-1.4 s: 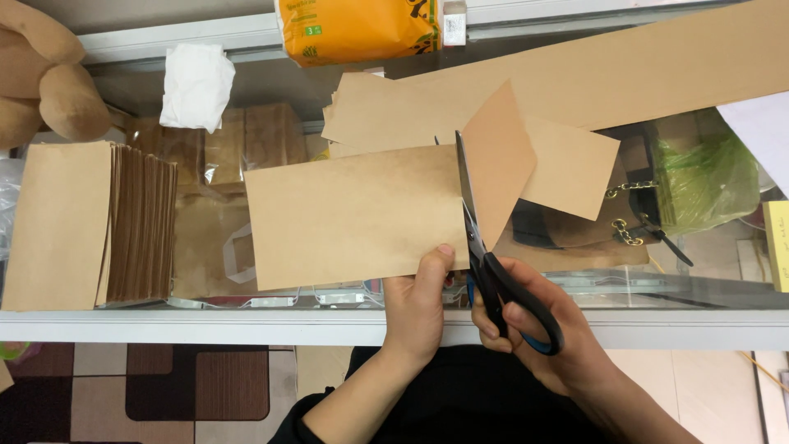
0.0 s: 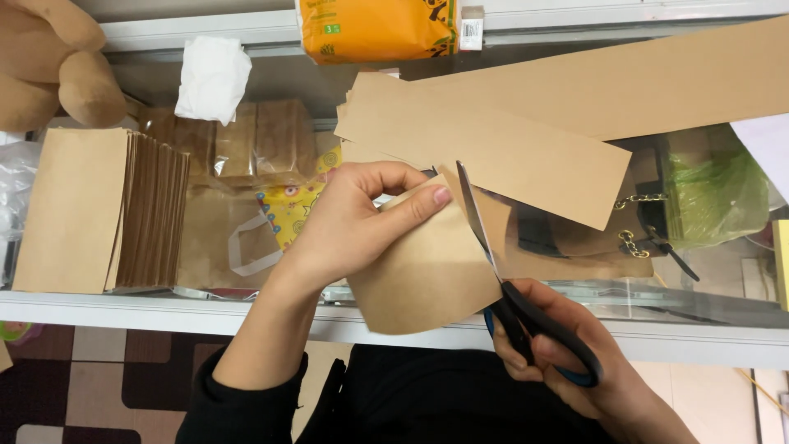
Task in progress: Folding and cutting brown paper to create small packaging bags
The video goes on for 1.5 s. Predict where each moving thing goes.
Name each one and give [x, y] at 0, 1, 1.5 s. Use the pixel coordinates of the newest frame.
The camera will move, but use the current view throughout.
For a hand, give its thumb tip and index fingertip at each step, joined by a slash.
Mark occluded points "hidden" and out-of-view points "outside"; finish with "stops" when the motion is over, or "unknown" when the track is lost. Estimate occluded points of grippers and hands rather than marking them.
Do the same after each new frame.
black and blue scissors: [508, 294] [492, 290] [612, 229]
brown paper piece: [422, 265] [412, 267] [403, 230]
left hand: [445, 192]/[443, 209] [441, 194]/[443, 206] [417, 153]/[413, 163]
right hand: [540, 343]/[493, 298] [518, 348]/[489, 293] [597, 267]/[624, 225]

